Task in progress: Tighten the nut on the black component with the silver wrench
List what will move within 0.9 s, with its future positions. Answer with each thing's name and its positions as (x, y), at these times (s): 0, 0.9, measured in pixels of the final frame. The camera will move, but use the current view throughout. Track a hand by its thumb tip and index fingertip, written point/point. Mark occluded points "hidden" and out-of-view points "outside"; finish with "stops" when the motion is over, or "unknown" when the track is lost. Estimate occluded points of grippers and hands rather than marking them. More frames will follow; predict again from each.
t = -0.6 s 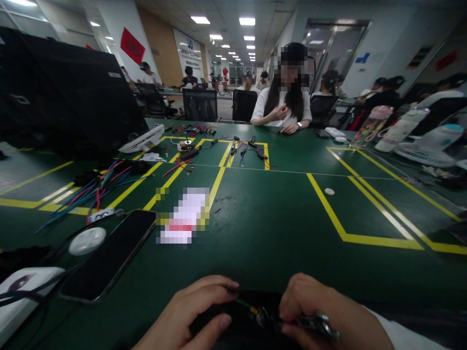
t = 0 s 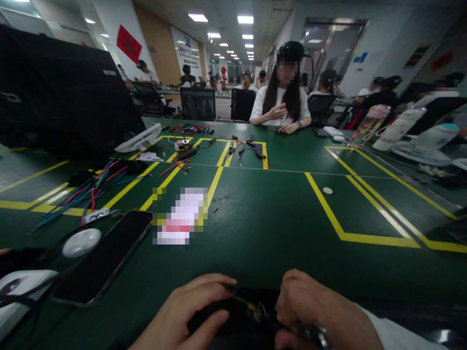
silver wrench: (298, 331) (293, 317)
right hand: (275, 334)/(290, 333) (285, 319)/(279, 325)

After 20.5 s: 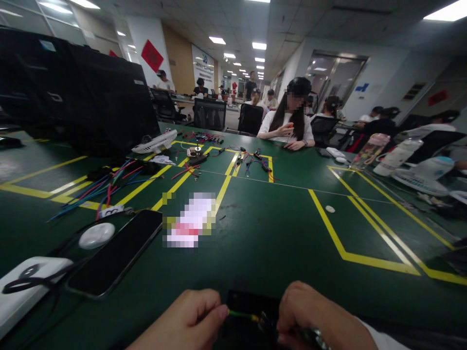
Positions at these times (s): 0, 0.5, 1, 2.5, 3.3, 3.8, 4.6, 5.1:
silver wrench: (301, 332) (304, 310) (301, 332) (298, 336) (298, 341) (298, 336) (297, 339) (298, 342)
right hand: (289, 333)/(287, 344) (298, 320)/(293, 321) (284, 328)/(280, 336) (288, 334)/(283, 347) (270, 342)/(283, 347) (288, 337)/(285, 348) (253, 343)/(269, 334) (282, 338)/outside

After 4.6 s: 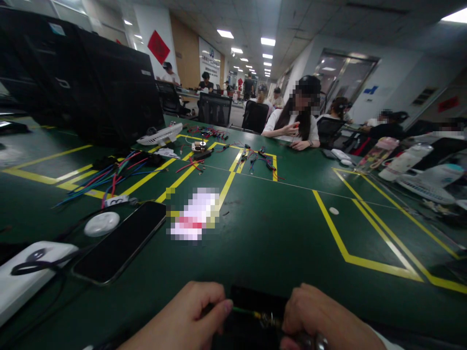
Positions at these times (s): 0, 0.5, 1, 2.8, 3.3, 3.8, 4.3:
silver wrench: (304, 337) (304, 340) (309, 322) (305, 338) (304, 337) (303, 336) (311, 330)
right hand: (260, 339)/(275, 331) (286, 335)/(290, 349) (283, 323)/(291, 324) (294, 341)/(292, 348) unknown

